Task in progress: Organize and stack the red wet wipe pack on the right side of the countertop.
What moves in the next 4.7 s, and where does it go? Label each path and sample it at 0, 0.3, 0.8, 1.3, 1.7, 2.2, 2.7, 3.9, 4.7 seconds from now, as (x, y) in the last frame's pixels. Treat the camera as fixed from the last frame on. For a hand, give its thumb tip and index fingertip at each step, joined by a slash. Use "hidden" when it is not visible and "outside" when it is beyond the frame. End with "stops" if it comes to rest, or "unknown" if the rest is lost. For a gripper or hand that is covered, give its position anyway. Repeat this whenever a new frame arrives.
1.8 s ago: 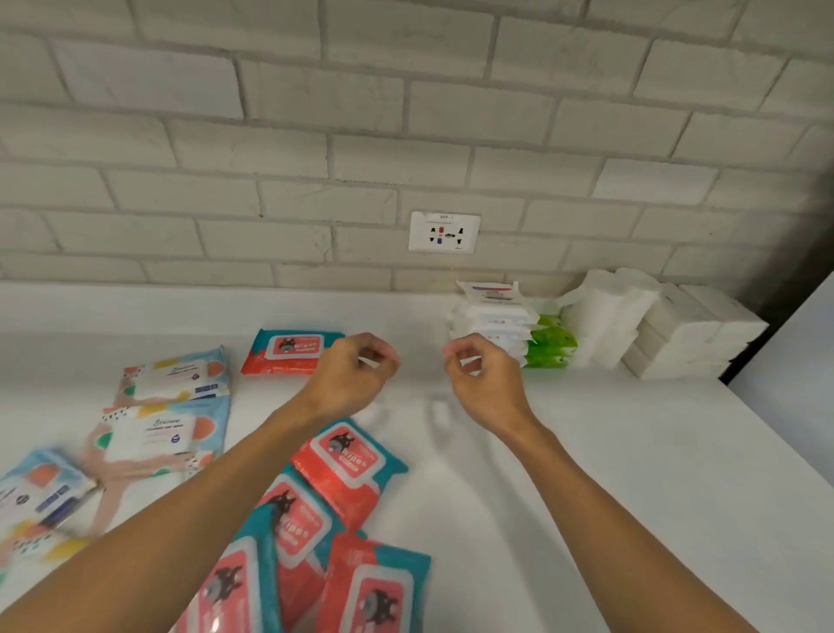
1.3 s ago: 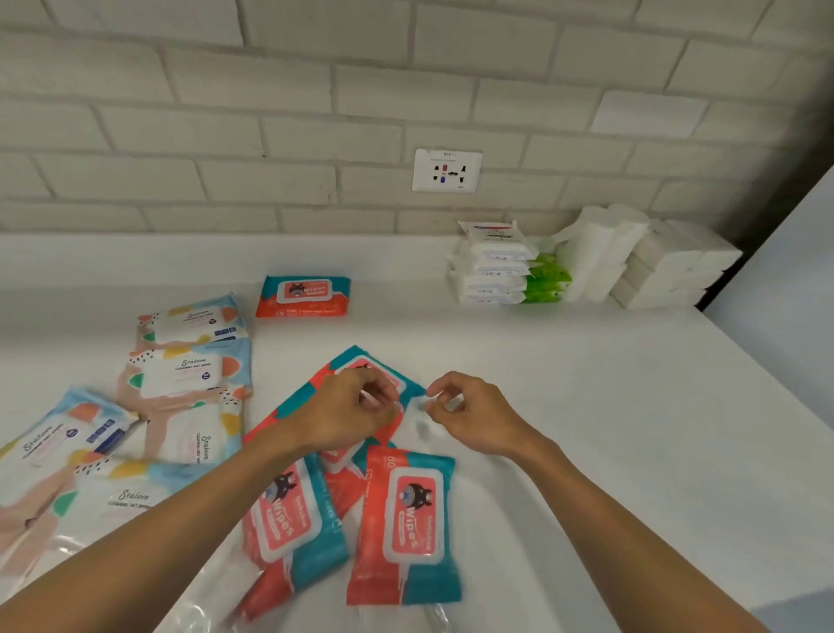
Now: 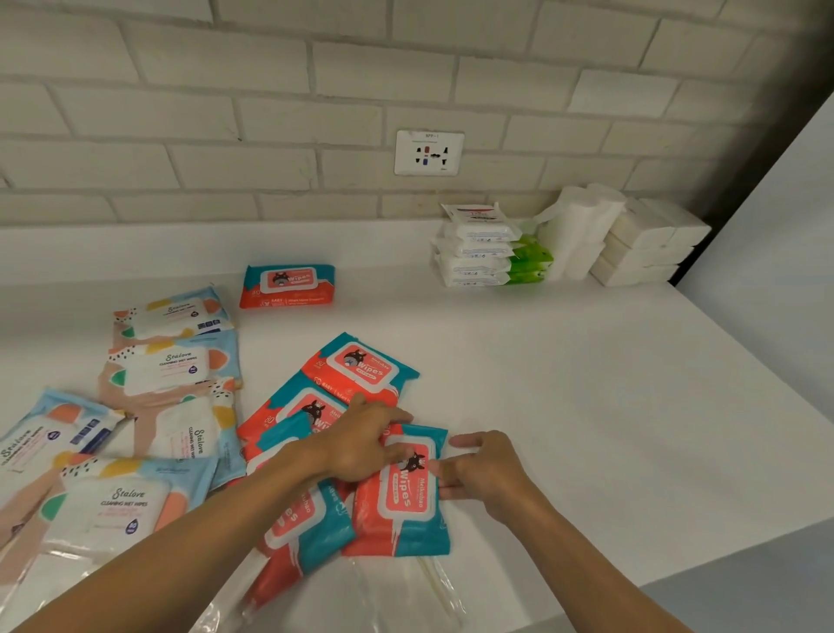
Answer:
red and teal wet wipe pack: (401, 493) (414, 476) (406, 439) (349, 386) (288, 372) (280, 372) (295, 319) (349, 266) (390, 263)
red and teal wet wipe pack: (362, 369) (362, 369) (362, 369) (362, 369) (364, 375) (366, 366) (382, 324) (406, 268) (412, 281)
left hand: (414, 445)/(418, 409) (419, 434)/(413, 410) (411, 417)/(392, 371) (348, 365)/(333, 350) (282, 343)/(256, 337) (271, 342)/(245, 334) (287, 295)/(265, 297) (338, 245)/(325, 257) (381, 247)/(368, 259)
right hand: (421, 462)/(448, 442) (429, 442)/(439, 426) (417, 398)/(418, 383) (421, 367)/(417, 365) (353, 370)/(394, 355) (358, 369)/(383, 362) (382, 329)/(398, 322) (402, 272)/(416, 272) (427, 276)/(437, 285)

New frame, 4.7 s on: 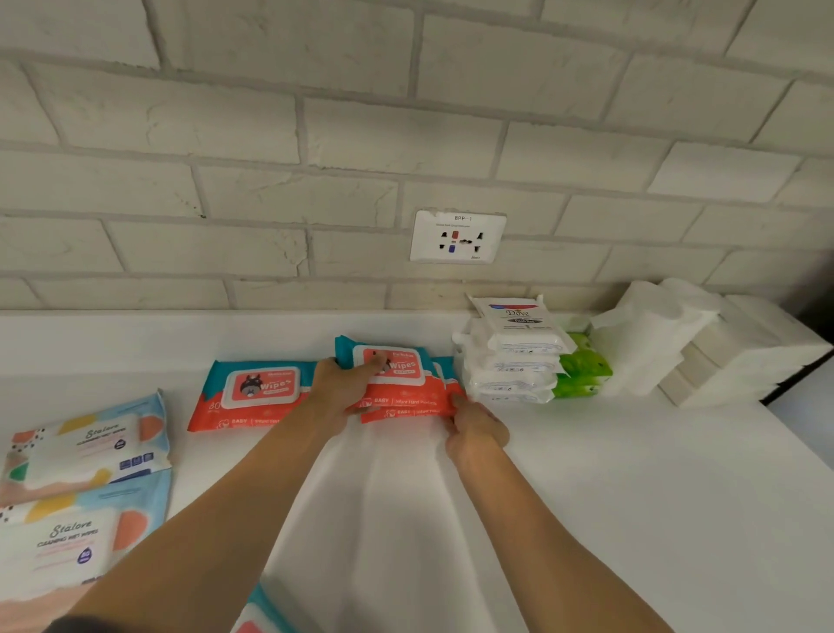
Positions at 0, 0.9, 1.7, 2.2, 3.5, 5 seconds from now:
red and teal wet wipe pack: (396, 375) (414, 377) (421, 383) stops
red and teal wet wipe pack: (254, 394) (254, 394) (254, 394) (259, 397) (317, 374) (414, 361)
left hand: (386, 353)/(368, 362) (396, 356)/(371, 370) (289, 417)/(286, 414) (223, 409)/(207, 396) (280, 375)/(268, 372) (355, 363)/(337, 355)
right hand: (444, 389)/(456, 399) (438, 400)/(443, 404) (341, 463)/(346, 449) (296, 406)/(315, 392) (325, 374)/(342, 360) (447, 388)/(470, 393)

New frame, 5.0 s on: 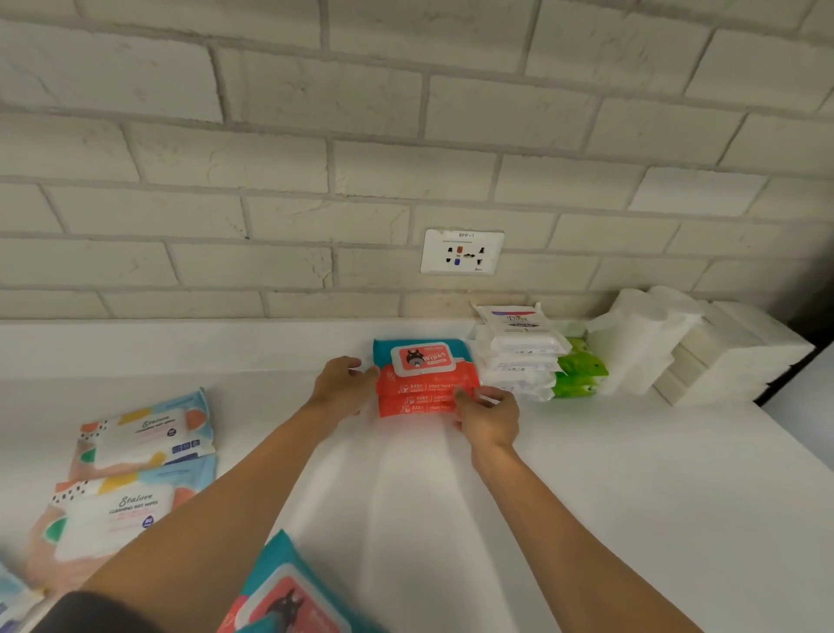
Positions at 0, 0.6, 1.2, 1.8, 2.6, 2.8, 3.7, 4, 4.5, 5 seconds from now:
red and teal wet wipe pack: (425, 364) (419, 385) stops
red and teal wet wipe pack: outside outside outside outside (229, 536) (224, 526) (221, 519) (249, 472) (300, 386) (316, 382)
red and teal wet wipe pack: (287, 600) (287, 600) (287, 600) (287, 600) (287, 600) outside (343, 597) (392, 471) (419, 355) (426, 350)
left hand: (373, 365)/(356, 360) (326, 463)/(336, 462) outside/(274, 619) outside/(280, 607) (170, 582)/(199, 516) (180, 543)/(187, 507) (178, 529)/(191, 496) (222, 469)/(216, 458) (288, 370)/(278, 365) (309, 363)/(299, 361)
right hand: (455, 388)/(476, 392) (365, 503)/(376, 499) outside outside (301, 598)/(336, 581) outside/(321, 587) (336, 613)/(359, 552) (403, 482)/(407, 425) (433, 346)/(415, 322) (434, 341)/(412, 325)

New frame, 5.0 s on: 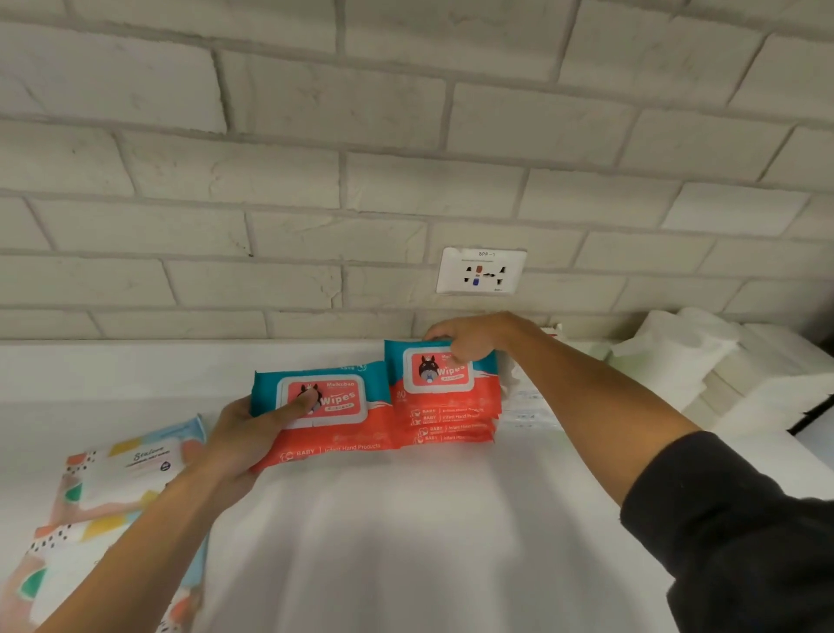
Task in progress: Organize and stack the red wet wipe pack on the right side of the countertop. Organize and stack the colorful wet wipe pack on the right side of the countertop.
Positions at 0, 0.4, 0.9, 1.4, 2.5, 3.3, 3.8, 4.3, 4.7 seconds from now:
red and teal wet wipe pack: (325, 410) (337, 408) (382, 381) (432, 364) (435, 373) (442, 368) stops
red and teal wet wipe pack: (442, 375) (445, 381) (445, 403) stops
colorful pastel wet wipe pack: outside outside outside outside outside outside outside outside (212, 627)
left hand: (317, 393)/(306, 388) (330, 389)/(318, 386) (377, 360)/(361, 361) (437, 344)/(422, 349) (389, 357)/(370, 355) (206, 532)/(220, 516) outside outside/(141, 608) outside/(158, 535)
right hand: (450, 364)/(425, 345) (441, 367)/(424, 354) (433, 340)/(429, 326) (445, 402)/(434, 330) (435, 401)/(431, 353) (309, 550)/(303, 528) outside outside outside/(209, 594)

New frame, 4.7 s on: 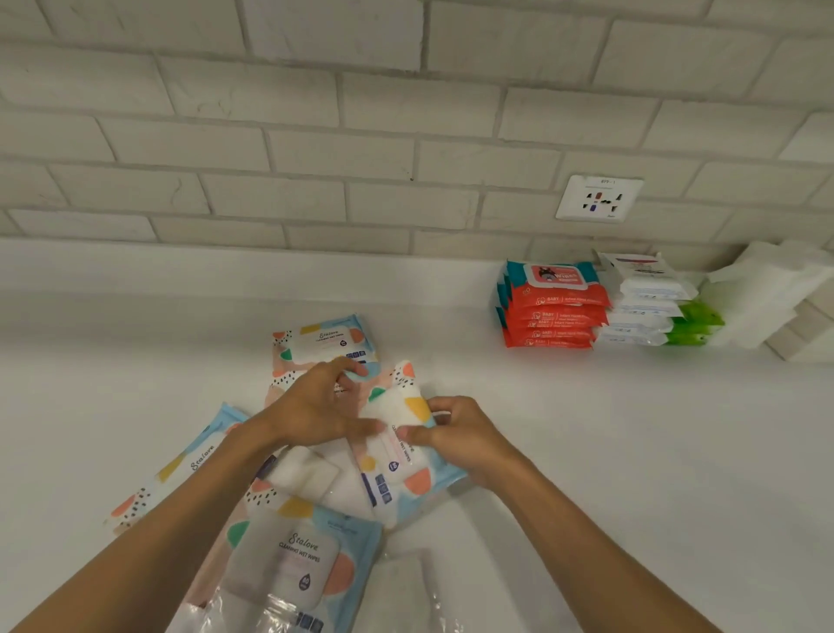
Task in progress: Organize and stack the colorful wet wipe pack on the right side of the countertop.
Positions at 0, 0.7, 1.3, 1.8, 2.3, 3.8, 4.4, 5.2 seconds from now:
colorful pastel wet wipe pack: (397, 444) (324, 420) (330, 398) (324, 387) (316, 321) (379, 300) (416, 299) (448, 305)
colorful pastel wet wipe pack: (287, 555) (287, 555) (285, 559) (339, 492) (403, 404) (446, 321) (444, 335) (444, 335)
left hand: (386, 425)/(371, 372) (323, 415)/(327, 397) (330, 386)/(325, 371) (323, 378)/(320, 365) (312, 311)/(308, 310) (374, 293)/(372, 296) (413, 289)/(412, 291) (440, 310)/(425, 299)
right hand: (397, 435)/(404, 416) (384, 403)/(403, 397) (292, 573)/(331, 522) (350, 498)/(361, 471) (417, 396)/(421, 389) (468, 313)/(480, 286) (430, 298)/(449, 290) (466, 312)/(473, 294)

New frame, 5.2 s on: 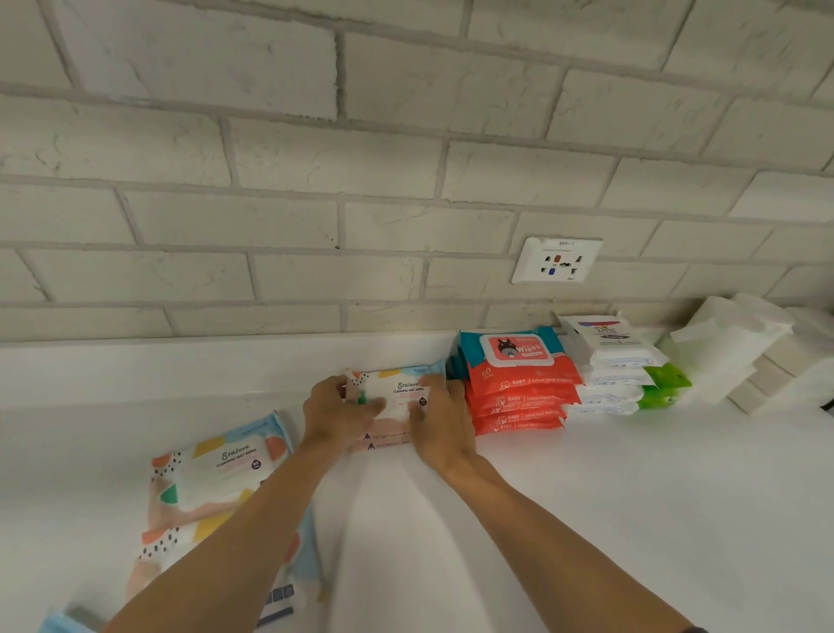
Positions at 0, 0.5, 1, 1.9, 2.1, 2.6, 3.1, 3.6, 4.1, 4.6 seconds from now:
colorful pastel wet wipe pack: (222, 568) (222, 568) (222, 568) (226, 572) (224, 567) (232, 561) (244, 539) (230, 518) (106, 479) (111, 465)
left hand: (385, 400)/(365, 385) (387, 396)/(353, 386) (374, 400)/(353, 394) (235, 509)/(230, 485) (208, 544)/(186, 504) (230, 550)/(173, 513) (237, 532)/(203, 506) (224, 522)/(199, 484) (99, 479)/(74, 459) (102, 464)/(84, 442)
right hand: (417, 401)/(424, 375) (399, 417)/(408, 393) (399, 421)/(406, 389) (267, 544)/(299, 495) (229, 581)/(285, 505) (233, 582)/(282, 506) (250, 561)/(299, 500) (271, 496)/(297, 481) (221, 476)/(281, 433) (211, 479)/(272, 448)

